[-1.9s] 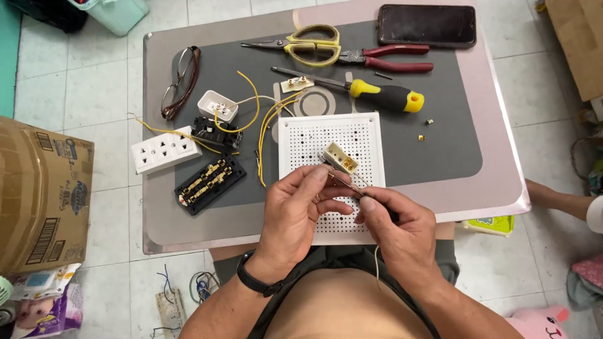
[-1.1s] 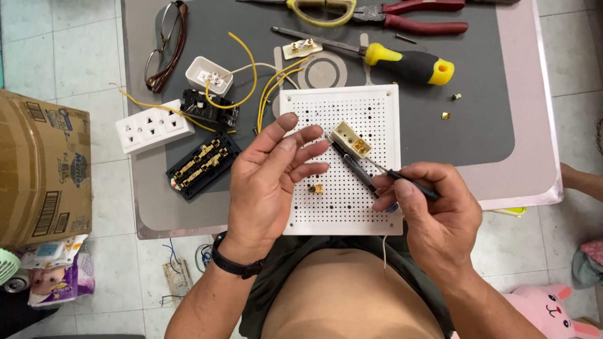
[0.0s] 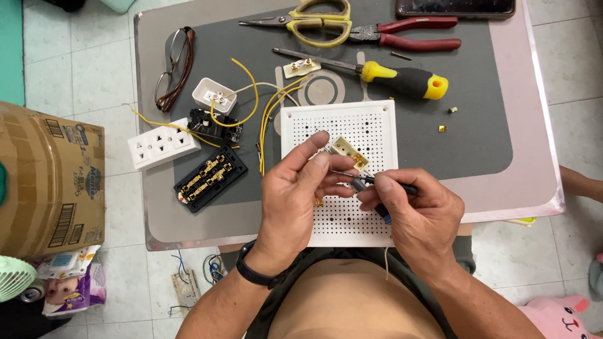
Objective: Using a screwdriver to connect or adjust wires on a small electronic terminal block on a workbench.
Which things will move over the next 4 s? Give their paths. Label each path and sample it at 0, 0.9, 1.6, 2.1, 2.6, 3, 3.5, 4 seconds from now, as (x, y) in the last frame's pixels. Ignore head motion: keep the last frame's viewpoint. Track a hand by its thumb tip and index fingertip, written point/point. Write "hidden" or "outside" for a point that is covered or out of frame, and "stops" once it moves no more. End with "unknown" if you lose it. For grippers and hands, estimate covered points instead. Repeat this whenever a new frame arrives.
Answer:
small black screwdriver: (373, 181) (377, 163) (436, 152) (414, 159) stops
precision screwdriver with blue cap: (369, 198) (369, 198) (369, 198) (365, 192) (367, 196) (383, 193) (372, 187) (382, 186)
left hand: (323, 157)/(329, 136) (319, 138)/(340, 129) (287, 154)/(292, 137) (301, 166)/(323, 144) (309, 158)/(305, 155) (317, 160)/(330, 163) (310, 140)/(320, 144) (325, 143)/(334, 152)
right hand: (382, 178)/(374, 183) (389, 155)/(379, 173) (444, 162)/(436, 160) (368, 207)/(374, 198) (370, 204)/(373, 197) (380, 194)/(377, 187) (380, 195)/(374, 179) (378, 191)/(380, 183)

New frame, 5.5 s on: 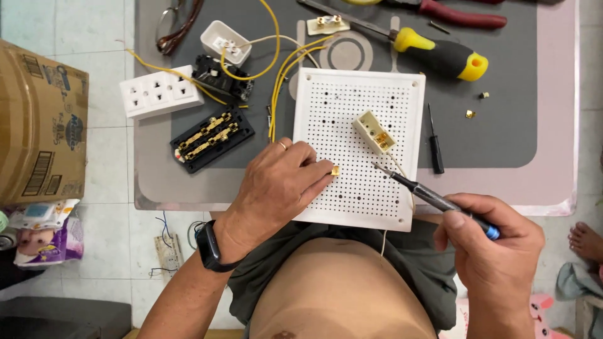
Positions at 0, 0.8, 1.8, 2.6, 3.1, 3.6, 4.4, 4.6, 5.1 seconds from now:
precision screwdriver with blue cap: (435, 200) (407, 191) (402, 185) (412, 190) (449, 132) (453, 130) (463, 148) (469, 150) (471, 149)
small brass terminal clip: (334, 170) (338, 145) (347, 149) (344, 159) (372, 128) (378, 130) (365, 131) stops
left hand: (330, 170)/(324, 172) (329, 145)/(335, 137) (338, 150)/(344, 142) (335, 164)/(342, 161) (363, 130)/(377, 125) (371, 128)/(381, 124) (356, 137)/(360, 124) (353, 137)/(358, 125) (349, 137)/(354, 123)
right hand: (448, 213)/(450, 201) (413, 204)/(416, 191) (401, 195)/(407, 181) (405, 206)/(421, 191) (432, 131)/(451, 121) (430, 126)/(450, 128) (445, 140)/(469, 143) (453, 140)/(474, 144) (472, 134)/(489, 140)

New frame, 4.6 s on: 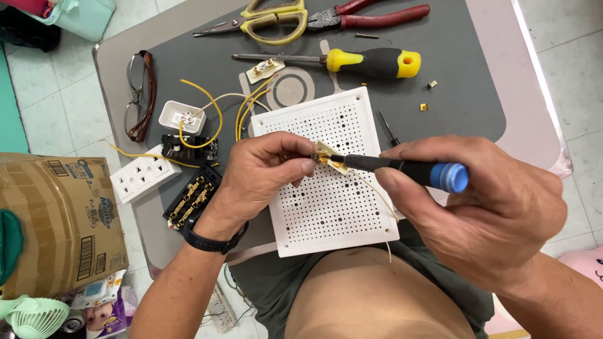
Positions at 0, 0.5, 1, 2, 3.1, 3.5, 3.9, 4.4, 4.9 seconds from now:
precision screwdriver with blue cap: (394, 167) (400, 163) (398, 166) (387, 175) (381, 176) (372, 173) (357, 152) (358, 147) (399, 157)
small brass terminal clip: (322, 158) (321, 156) (321, 157) (330, 155) (336, 162) (330, 164) stops
left hand: (314, 165)/(316, 152) (312, 166)/(312, 151) (312, 169)/(313, 154) (320, 156)/(331, 143) (321, 158)/(333, 156) (315, 158)/(325, 164) (302, 154)/(315, 132) (322, 172)/(325, 147) (327, 185)/(324, 151)
right hand: (386, 156)/(405, 155) (405, 143)/(419, 146) (400, 150)/(414, 151) (375, 175)/(397, 166) (367, 173)/(384, 170) (358, 172)/(373, 165) (341, 153)/(357, 146) (336, 148)/(357, 143) (393, 143)/(406, 149)

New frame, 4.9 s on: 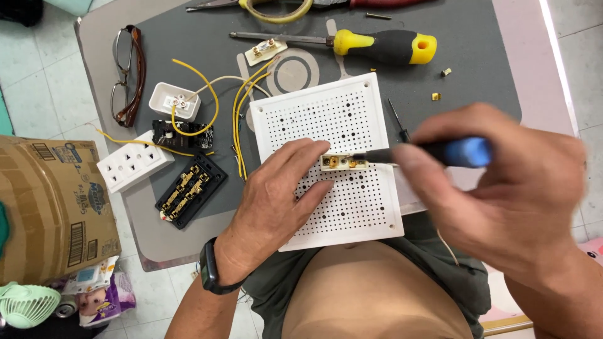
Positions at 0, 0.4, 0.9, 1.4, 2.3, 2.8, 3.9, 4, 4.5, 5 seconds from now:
precision screwdriver with blue cap: (410, 154) (428, 158) (422, 169) (422, 166) (420, 168) (420, 170) (414, 173) (412, 172) (413, 172) (408, 174)
left hand: (328, 179)/(326, 143) (332, 177)/(329, 159) (332, 170)/(334, 156) (329, 168)/(334, 156) (333, 167)/(332, 156) stops
right hand: (404, 138)/(418, 146) (431, 143)/(443, 148) (427, 161)/(438, 157) (428, 157)/(438, 156) (427, 162)/(436, 159) (425, 166)/(435, 162) (414, 170)/(428, 171) (413, 168)/(426, 171) (413, 169)/(423, 171) (411, 182)/(408, 175)

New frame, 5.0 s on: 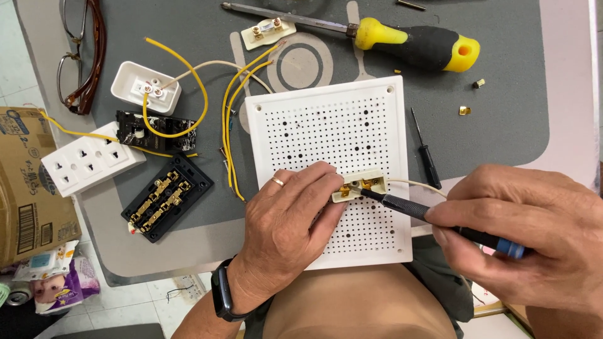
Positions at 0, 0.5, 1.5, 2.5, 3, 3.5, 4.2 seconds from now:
precision screwdriver with blue cap: (432, 215) (442, 216) (439, 213) (437, 200) (452, 209) (461, 220) (459, 229)
left hand: (339, 191)/(339, 180) (337, 190)/(338, 180) (339, 191)/(335, 182) (335, 190)/(336, 184) (337, 193)/(338, 183) (357, 223)/(344, 215) (346, 212)/(344, 217)
right hand: (434, 224)/(431, 216) (447, 235)/(443, 217) (448, 229)/(448, 210) (445, 204)/(445, 200) (462, 223)/(461, 206) (486, 228)/(491, 213) (481, 235)/(484, 216)

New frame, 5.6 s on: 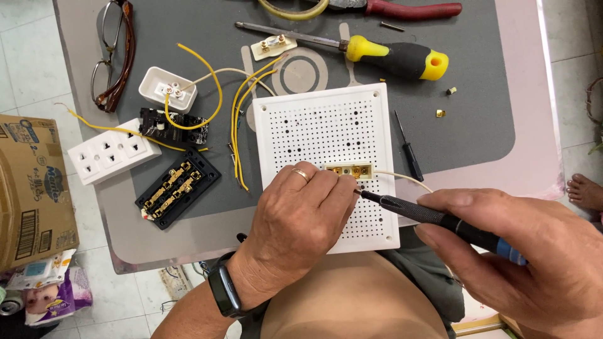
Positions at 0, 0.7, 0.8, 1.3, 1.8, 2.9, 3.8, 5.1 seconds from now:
precision screwdriver with blue cap: (436, 218) (404, 195) (399, 192) (392, 188) (362, 184) (367, 177) (363, 165) (346, 195)
cream terminal block with white wire: (349, 171) (349, 171) (348, 172) (349, 171) (347, 172) (344, 171) (344, 169) (341, 181)
small brass terminal clip: (337, 170) (335, 173) (335, 173) (336, 173) (334, 175) (331, 174) (332, 174) (329, 187)
left hand: (355, 181)/(339, 198) (341, 180)/(326, 152) (332, 175)/(326, 158) (332, 178)/(328, 157) (333, 176)/(328, 160) (329, 177)/(325, 163) (334, 179)/(327, 163) (329, 187)/(320, 179)
right hand: (425, 236)/(424, 200) (402, 209)/(413, 171) (399, 209)/(404, 168) (391, 202)/(398, 167) (371, 207)/(376, 183) (355, 187)/(381, 172) (342, 178)/(415, 171) (342, 208)/(396, 206)

